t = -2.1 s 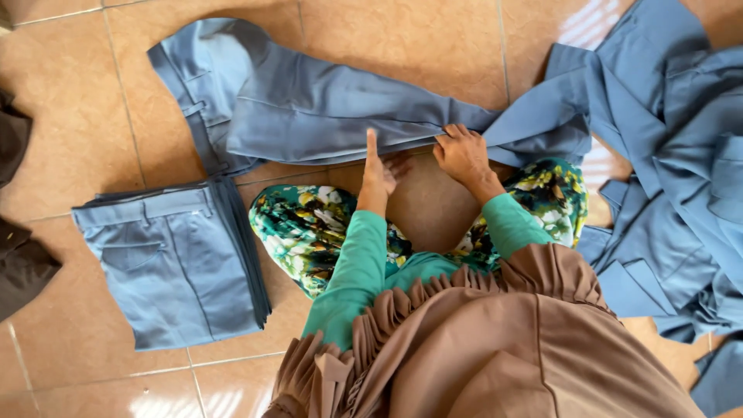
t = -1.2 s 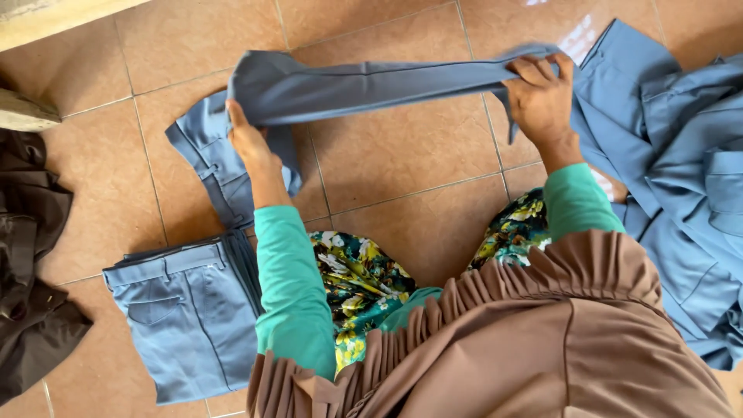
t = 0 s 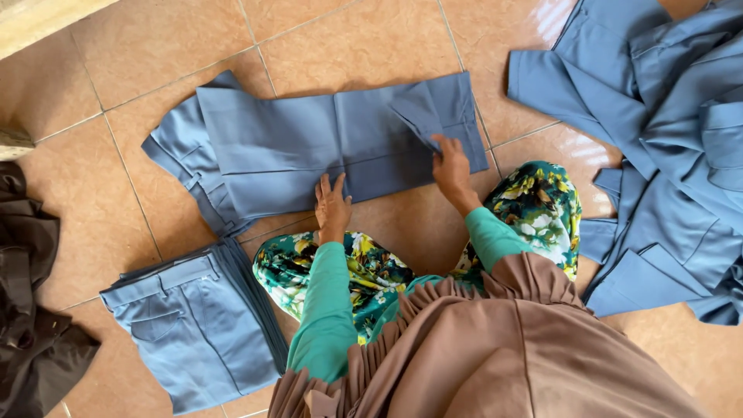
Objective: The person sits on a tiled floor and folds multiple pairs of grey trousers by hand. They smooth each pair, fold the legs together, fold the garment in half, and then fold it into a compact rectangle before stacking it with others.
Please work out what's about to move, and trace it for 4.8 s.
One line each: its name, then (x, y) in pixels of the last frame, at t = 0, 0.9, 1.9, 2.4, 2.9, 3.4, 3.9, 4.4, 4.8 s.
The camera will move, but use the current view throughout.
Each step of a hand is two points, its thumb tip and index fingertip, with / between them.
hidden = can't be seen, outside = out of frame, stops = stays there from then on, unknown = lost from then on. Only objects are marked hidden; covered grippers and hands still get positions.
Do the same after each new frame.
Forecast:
grey-blue trousers: (319, 149) (321, 145) (315, 146) (314, 144) (383, 107) (358, 127) (352, 129) (349, 134) (349, 136)
left hand: (348, 199)/(342, 176) (246, 159)/(223, 165) (354, 134)/(347, 114) (361, 128)/(347, 108) (475, 150)/(464, 123) (411, 126)/(421, 119) (370, 152)/(351, 137) (363, 131)/(343, 117) (399, 109)/(394, 87)
right hand: (440, 155)/(437, 139) (461, 133)/(472, 129) (460, 136)/(477, 137) (463, 125)/(473, 118) (586, 24)/outside (422, 93)/(428, 68) (426, 120)/(427, 103) (464, 102)/(474, 81) (441, 91)/(441, 68)

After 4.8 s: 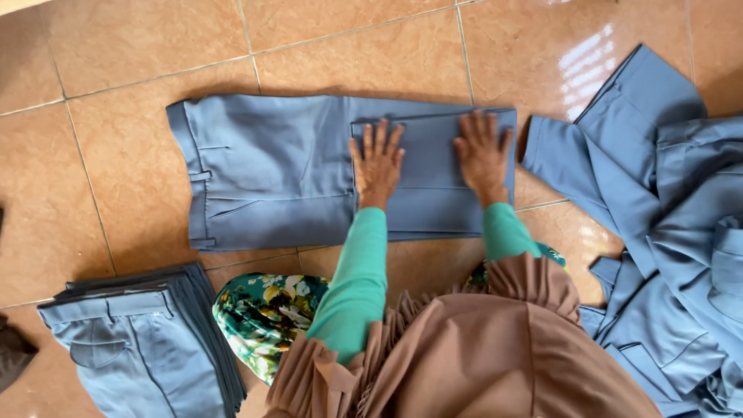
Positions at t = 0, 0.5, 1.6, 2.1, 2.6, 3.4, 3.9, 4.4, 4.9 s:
grey-blue trousers: (346, 171) (351, 178) (360, 200) (367, 209) (372, 209) (378, 205) (380, 205) (387, 212) (318, 282)
left hand: (405, 151)/(403, 127) (383, 224)/(370, 201) (426, 277)/(421, 272) (375, 252)/(369, 246) (315, 250)/(304, 240) (371, 206)/(360, 183) (329, 208)/(297, 196) (344, 235)/(321, 233) (294, 271)/(265, 260)
right hand: (453, 141)/(459, 117) (498, 191)/(522, 173) (373, 235)/(383, 201) (426, 251)/(410, 218) (399, 255)/(401, 226) (377, 205)/(376, 182) (431, 167)/(445, 140) (407, 298)/(414, 246) (398, 297)/(398, 284)

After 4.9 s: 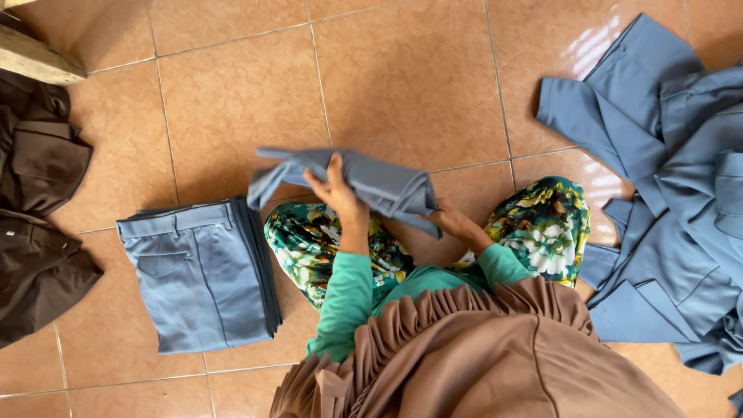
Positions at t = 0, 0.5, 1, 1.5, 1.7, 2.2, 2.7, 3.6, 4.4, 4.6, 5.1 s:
grey-blue trousers: (354, 183) (391, 133) (391, 132) (365, 168) (310, 174) (167, 283) (189, 278) (189, 283) (189, 283) (189, 283) hidden
left hand: (340, 149)/(313, 153) (419, 191)/(413, 192) (404, 186)/(393, 190) (345, 206)/(347, 201) (275, 223)/(274, 215) (191, 341)/(183, 342) (231, 333)/(220, 346) (219, 236)/(193, 231) (326, 164)/(308, 148) (397, 143)/(386, 125) (584, 183)/(589, 175)
right hand: (421, 214)/(421, 208) (441, 192)/(445, 177) (436, 167)/(440, 159) (435, 106)/(439, 99) (363, 81)/(364, 64) (212, 209)/(207, 184) (224, 220)/(215, 194) (221, 231)/(198, 214) (347, 158)/(347, 131) (417, 141)/(426, 117) (648, 186)/(696, 168)

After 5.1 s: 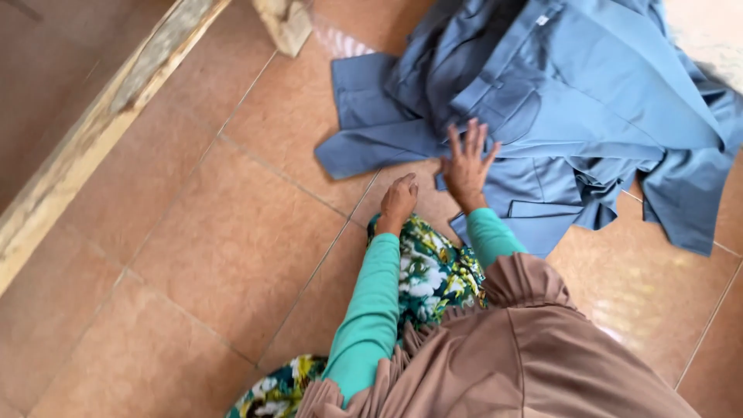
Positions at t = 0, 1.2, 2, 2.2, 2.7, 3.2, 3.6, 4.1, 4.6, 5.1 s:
grey-blue trousers: (586, 87) (473, 128) (431, 136) (433, 140) (404, 80) (349, 168) (273, 234) (200, 339) (228, 324) (203, 362)
left hand: (415, 185)/(414, 175) (365, 135)/(376, 125) (317, 130)/(308, 124) (312, 132)/(303, 125) (258, 113)/(269, 110) (260, 265)/(263, 271) (221, 362)/(220, 363) (210, 399)/(212, 401) (205, 374)/(225, 369) outside
right hand: (443, 159)/(451, 129) (430, 116)/(414, 113) (390, 172)/(405, 144) (420, 163)/(427, 152) (437, 77)/(440, 79) (352, 196)/(349, 195) (285, 260)/(283, 262) (234, 362)/(237, 355) (286, 314)/(281, 314) (303, 308)/(288, 302)

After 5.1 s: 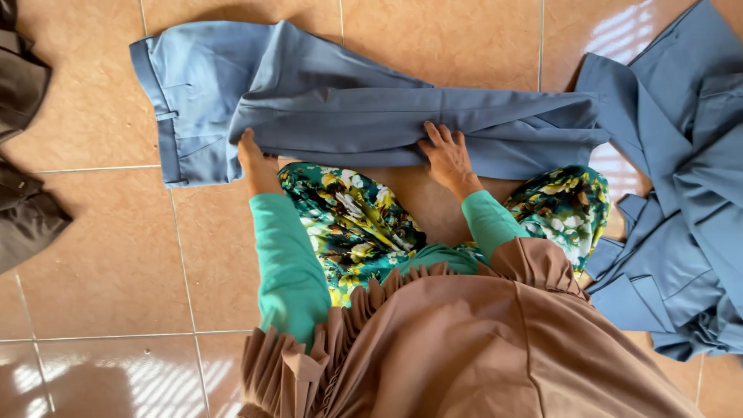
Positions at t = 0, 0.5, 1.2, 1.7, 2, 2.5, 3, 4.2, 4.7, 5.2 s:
grey-blue trousers: (360, 114) (358, 116) (371, 108) (364, 114) (366, 105) (359, 88) (336, 105) (330, 100) (337, 103) (344, 106)
left hand: (244, 126)/(246, 139) (376, 121)/(385, 141) (359, 132)/(359, 136) (369, 164)/(357, 178) (370, 129)/(363, 138) (303, 92)/(306, 97) (295, 122)/(266, 119) (350, 160)/(350, 136) (345, 146)/(342, 145) (356, 150)/(349, 142)
right hand: (428, 162)/(424, 144) (421, 134)/(412, 128) (609, 109)/(588, 97) (539, 163)/(524, 157) (499, 180)/(509, 141) (490, 167)/(491, 131) (505, 138)/(530, 129) (489, 140)/(498, 130) (484, 132)/(515, 125) (517, 105)/(528, 100)

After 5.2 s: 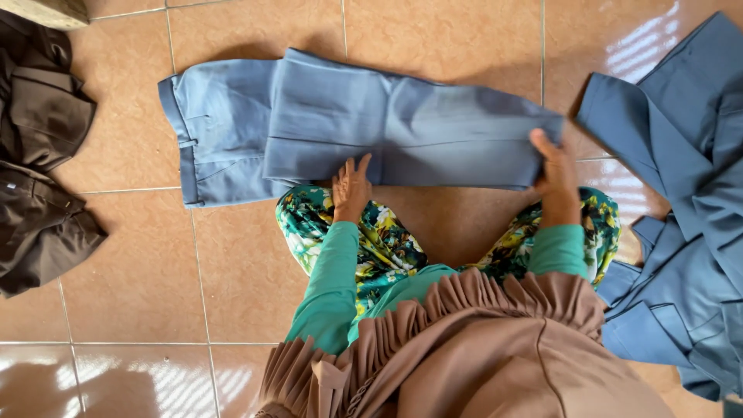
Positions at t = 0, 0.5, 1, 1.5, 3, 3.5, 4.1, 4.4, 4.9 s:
grey-blue trousers: (354, 130) (375, 128) (448, 119) (369, 123) (371, 120) (372, 127) (457, 147) (430, 144) (427, 131)
left hand: (367, 171)/(360, 163) (414, 183)/(420, 162) (523, 186)/(535, 160) (376, 139)/(380, 144) (420, 102)/(414, 78) (402, 179)/(380, 157) (504, 216)/(475, 176) (487, 215)/(482, 215) (391, 170)/(385, 171)
right hand: (522, 126)/(535, 121) (586, 125)/(586, 133) (729, 64)/(722, 55) (420, 145)/(421, 130) (467, 94)/(473, 72) (512, 148)/(532, 135) (585, 143)/(600, 107) (432, 148)/(447, 119) (444, 193)/(452, 161)

